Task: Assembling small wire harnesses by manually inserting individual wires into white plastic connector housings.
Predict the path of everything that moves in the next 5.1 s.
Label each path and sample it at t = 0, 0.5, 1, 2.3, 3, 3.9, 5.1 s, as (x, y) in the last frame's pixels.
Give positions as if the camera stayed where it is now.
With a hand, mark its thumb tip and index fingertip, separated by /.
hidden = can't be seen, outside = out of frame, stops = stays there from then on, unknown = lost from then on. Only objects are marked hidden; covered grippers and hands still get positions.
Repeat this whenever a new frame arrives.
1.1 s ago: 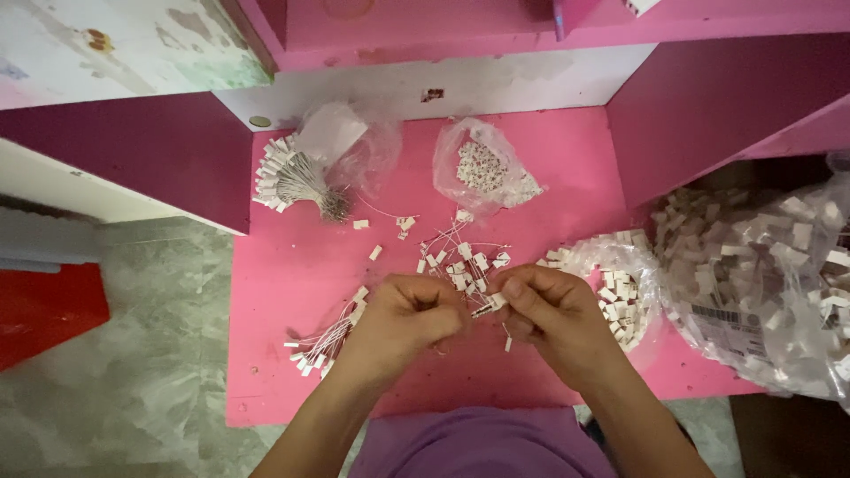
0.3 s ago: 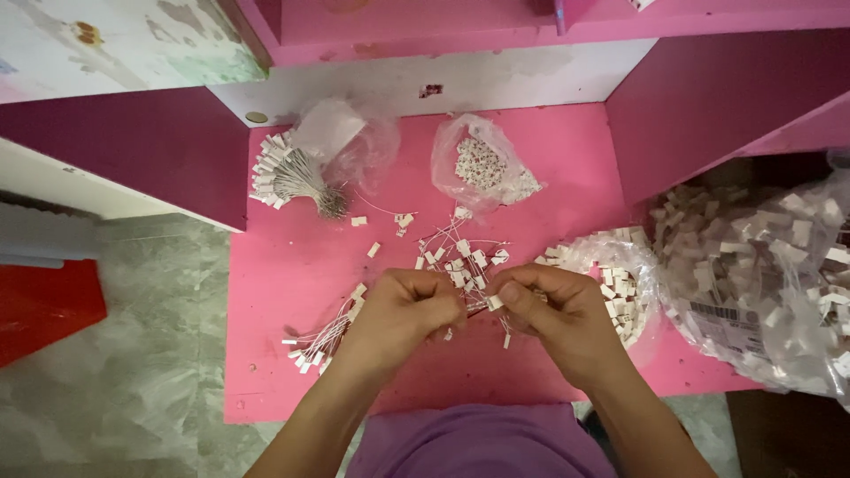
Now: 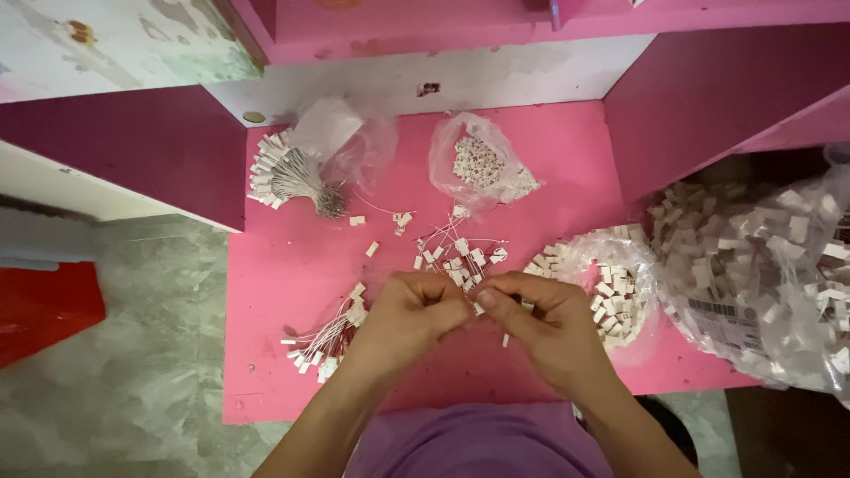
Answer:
wire harness with white connectors: (477, 308) (466, 330) (473, 332) (465, 314) (490, 297) (489, 306) (483, 321)
left hand: (463, 311)/(459, 329) (466, 328)/(469, 337) (464, 333)/(458, 333) (462, 272)/(470, 264) (476, 295)/(481, 271) (483, 309)/(482, 291) (484, 303)/(492, 275)
right hand: (488, 299)/(478, 291) (490, 308)/(479, 307) (479, 319)/(471, 315) (490, 282)/(476, 289) (508, 280)/(495, 284) (511, 287)/(502, 301) (509, 291)/(493, 296)

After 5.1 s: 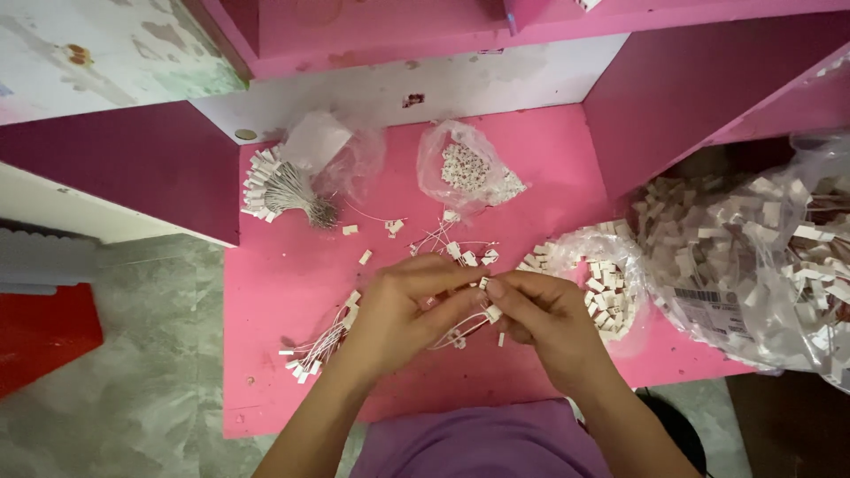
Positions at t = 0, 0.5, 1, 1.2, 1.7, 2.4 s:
wire harness with white connectors: (475, 317) (484, 303) (483, 308) (431, 331) hidden hidden
left hand: (475, 298)/(481, 271) (482, 316)/(476, 294) (480, 319)/(478, 300) (425, 327)/(422, 310) (410, 285)/(408, 281) (477, 266)/(460, 251)
right hand: (500, 289)/(485, 294) (503, 283)/(507, 295) (490, 291)/(495, 305) (486, 306)/(481, 315) (537, 286)/(523, 292) (524, 293)/(512, 296)

